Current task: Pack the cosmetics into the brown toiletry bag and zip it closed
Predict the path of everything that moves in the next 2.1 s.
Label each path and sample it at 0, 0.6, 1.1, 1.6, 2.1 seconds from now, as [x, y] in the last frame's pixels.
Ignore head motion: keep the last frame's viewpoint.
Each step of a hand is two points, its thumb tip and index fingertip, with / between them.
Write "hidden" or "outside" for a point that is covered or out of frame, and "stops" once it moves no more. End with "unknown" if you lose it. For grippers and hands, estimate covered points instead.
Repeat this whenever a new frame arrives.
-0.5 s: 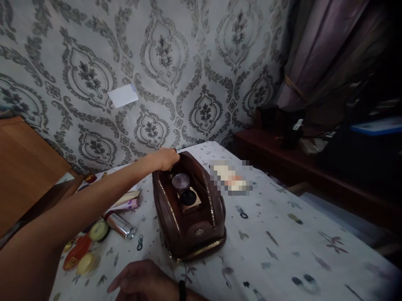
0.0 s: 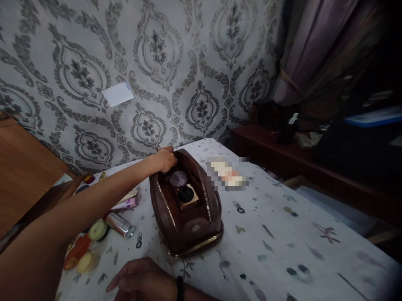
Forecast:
right hand: [119, 288]/[109, 291] [116, 293]/[108, 296] [116, 296]/[107, 299] [115, 297]/[108, 299] [115, 300]/[108, 300]

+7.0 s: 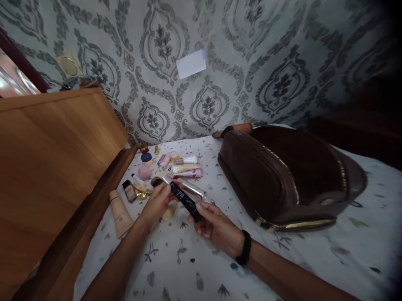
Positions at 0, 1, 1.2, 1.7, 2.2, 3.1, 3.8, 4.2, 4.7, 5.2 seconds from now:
black makeup brush with silver band: [184, 200] [180, 203] [180, 203] [182, 204] [178, 204] [183, 208] [184, 211] [185, 210] [184, 205] [184, 201]
left hand: [170, 184]/[178, 184] [165, 183]/[163, 191] [161, 181]/[160, 196] [165, 188]/[169, 187] [165, 185]/[166, 191] [167, 186]/[170, 187] [168, 187]/[172, 189] [169, 186]/[171, 191] [166, 187]/[168, 186] [164, 182]/[166, 183]
right hand: [195, 204]/[194, 210] [191, 211]/[191, 209] [190, 212]/[191, 208] [196, 201]/[189, 202] [190, 217]/[188, 205] [194, 207]/[191, 206] [194, 207]/[190, 208] [195, 207]/[189, 206] [197, 204]/[192, 206] [194, 209]/[189, 199]

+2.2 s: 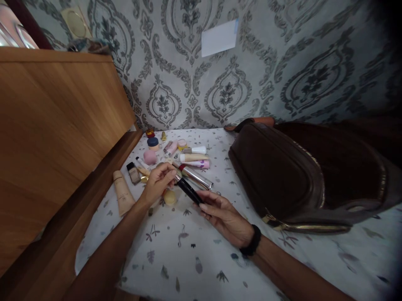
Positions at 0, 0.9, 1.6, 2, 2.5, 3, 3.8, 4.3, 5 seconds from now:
black makeup brush with silver band: [189, 191] [194, 195] [194, 198] [195, 197] [194, 192] [193, 188] [247, 145] [370, 131] [342, 150]
left hand: [177, 170]/[176, 176] [179, 171]/[181, 173] [179, 172]/[182, 175] [180, 171]/[181, 177] [178, 172]/[178, 172] [175, 167]/[176, 168] [236, 124]/[224, 123] [378, 106]/[376, 107] [338, 137]/[349, 134]
right hand: [200, 205]/[197, 193] [205, 196]/[199, 195] [205, 195]/[198, 196] [206, 196]/[197, 194] [208, 193]/[201, 194] [205, 197]/[198, 187] [225, 230]/[205, 222] [236, 231]/[210, 224] [233, 232]/[207, 226]

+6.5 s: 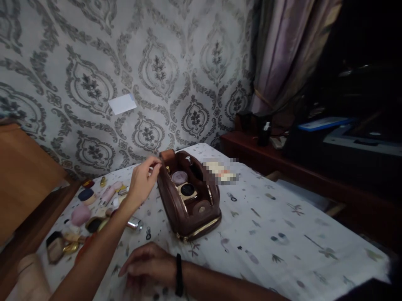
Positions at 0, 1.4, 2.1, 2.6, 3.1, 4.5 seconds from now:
pink lip gloss tube: [110, 193] [110, 193] [110, 193] [110, 193] [110, 193] [145, 224]
left hand: [160, 164]/[163, 165] [114, 179]/[111, 176] unknown
right hand: [127, 270]/[121, 275] [134, 236]/[132, 247] [130, 241]/[127, 252] [128, 246]/[125, 255] [128, 246]/[126, 255] [135, 239]/[135, 228]

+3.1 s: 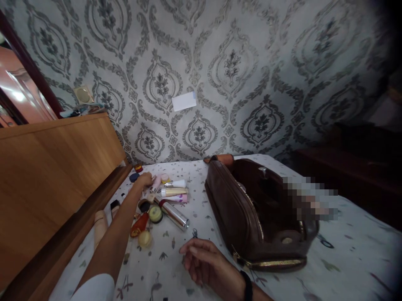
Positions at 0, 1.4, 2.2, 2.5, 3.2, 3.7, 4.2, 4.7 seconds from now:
pink lip gloss tube: [156, 183] [182, 224] [173, 229] [171, 232] [164, 222] [171, 206] [178, 197] [174, 187]
shiny gold cosmetic tube: hidden [160, 229] [159, 247] [161, 245] [164, 243] stops
left hand: [155, 181]/[152, 178] [162, 234]/[158, 237] [172, 244]/[174, 237] [170, 241]/[173, 239] [180, 234]/[176, 225] [192, 209]/[189, 204] [206, 199]/[199, 190] [213, 190]/[204, 181]
right hand: [189, 246]/[181, 252] [193, 240]/[190, 229] [189, 251]/[184, 238] [188, 255]/[183, 239] [202, 241]/[188, 238] [205, 227]/[189, 244] [200, 228]/[190, 247] [203, 237]/[188, 249]

